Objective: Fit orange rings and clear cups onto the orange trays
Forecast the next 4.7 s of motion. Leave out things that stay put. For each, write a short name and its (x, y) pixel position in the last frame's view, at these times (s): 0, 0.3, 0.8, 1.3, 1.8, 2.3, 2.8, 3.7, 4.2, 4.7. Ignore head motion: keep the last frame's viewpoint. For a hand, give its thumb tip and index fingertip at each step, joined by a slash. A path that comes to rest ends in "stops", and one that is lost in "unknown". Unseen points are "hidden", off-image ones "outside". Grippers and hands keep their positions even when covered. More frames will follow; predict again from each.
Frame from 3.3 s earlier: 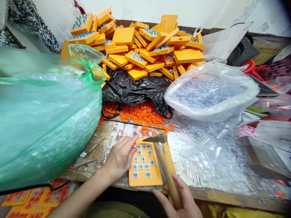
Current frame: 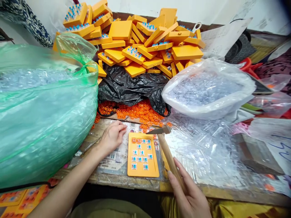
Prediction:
wooden-handled hammer: (169, 157) (172, 158) (172, 160) (179, 159) (171, 164) (175, 163) (175, 163) (182, 160) (178, 170) (177, 170)
left hand: (125, 130)/(128, 128) (146, 141)/(150, 129) (144, 143)/(146, 127) (143, 128)/(146, 128) (130, 141)/(132, 143) (144, 143)/(148, 129) (149, 142)/(151, 124) (146, 129)/(150, 132) (148, 148)/(155, 141) (148, 147)/(155, 135)
right hand: (170, 176)/(171, 160) (175, 180)/(178, 163) (178, 184)/(175, 164) (177, 176)/(180, 162) (174, 183)/(173, 167) (176, 184)/(178, 168) (182, 184)/(181, 167) (179, 171)/(183, 159) (184, 195)/(184, 177) (185, 195)/(181, 176)

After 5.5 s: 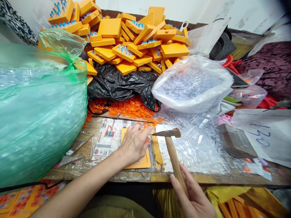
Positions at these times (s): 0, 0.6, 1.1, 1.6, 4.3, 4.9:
wooden-handled hammer: (175, 160) (166, 161) (164, 159) (173, 154) (170, 155) (148, 168)
left hand: (146, 141)/(152, 128) (143, 140)/(146, 126) (142, 141)/(146, 124) (139, 123)/(144, 125) (112, 141)/(115, 141) (129, 152)/(128, 136)
right hand: (173, 180)/(176, 166) (171, 183)/(169, 166) (172, 182)/(169, 165) (170, 169)/(174, 157) (165, 166)/(170, 151) (159, 189)/(154, 169)

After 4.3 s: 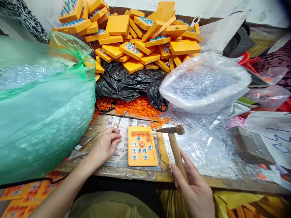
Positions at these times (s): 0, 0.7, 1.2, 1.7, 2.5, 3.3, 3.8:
wooden-handled hammer: (177, 156) (155, 168) (155, 168) (161, 170) (169, 173) (174, 159) (173, 158)
left hand: (118, 138)/(121, 139) (135, 150)/(134, 134) (130, 147)/(131, 134) (124, 114)/(126, 114) (143, 152)/(145, 150) (122, 118)/(124, 117) (131, 133)/(133, 130)
right hand: (172, 166)/(177, 152) (165, 189)/(161, 168) (163, 188)/(158, 167) unknown

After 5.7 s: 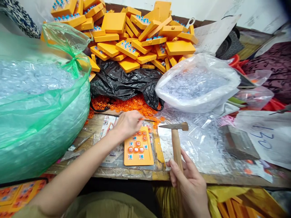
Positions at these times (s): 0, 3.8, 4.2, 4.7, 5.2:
wooden-handled hammer: (177, 151) (164, 152) (161, 156) (153, 159) (156, 163)
small clear cup: hidden (56, 95) (147, 166) (144, 160) (132, 144)
left hand: (139, 121)/(142, 124) (56, 86)/(48, 83) (140, 163)/(148, 167) (139, 169)/(147, 160) (129, 143)/(130, 129)
right hand: (171, 159)/(178, 147) (160, 159)/(166, 146) (154, 158)/(154, 149) (143, 157)/(149, 148) (158, 177)/(159, 159)

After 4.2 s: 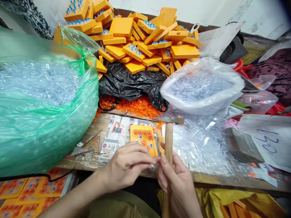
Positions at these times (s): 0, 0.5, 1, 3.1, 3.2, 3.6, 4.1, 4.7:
orange tray with blue pegs: (143, 141) (143, 141) (143, 141) (133, 146) (130, 147) (136, 153) (141, 154) (145, 156)
wooden-handled hammer: (169, 151) (161, 154) (163, 159) (162, 149) (158, 144) (143, 125) stops
orange ring with clear cup: (135, 131) (135, 131) hidden (123, 131) (120, 132) (125, 136) hidden hidden
orange ring with clear cup: (140, 132) (140, 132) hidden (129, 131) (125, 132) (131, 136) hidden hidden
small clear cup: (154, 162) (150, 157) (138, 142) hidden hidden hidden hidden hidden
clear plastic cover: hidden hidden hidden hidden hidden hidden (140, 152) (143, 158)
left hand: (148, 158)/(156, 162) (146, 166)/(154, 156) (135, 141)/(136, 128) (131, 140)/(124, 128) (127, 141)/(120, 129) (133, 146)/(126, 133) (133, 142)/(129, 133) (136, 153)/(128, 135)
right hand: (160, 155)/(159, 147) (150, 154)/(154, 147) (163, 174)/(164, 157) (158, 141)/(159, 132) unknown

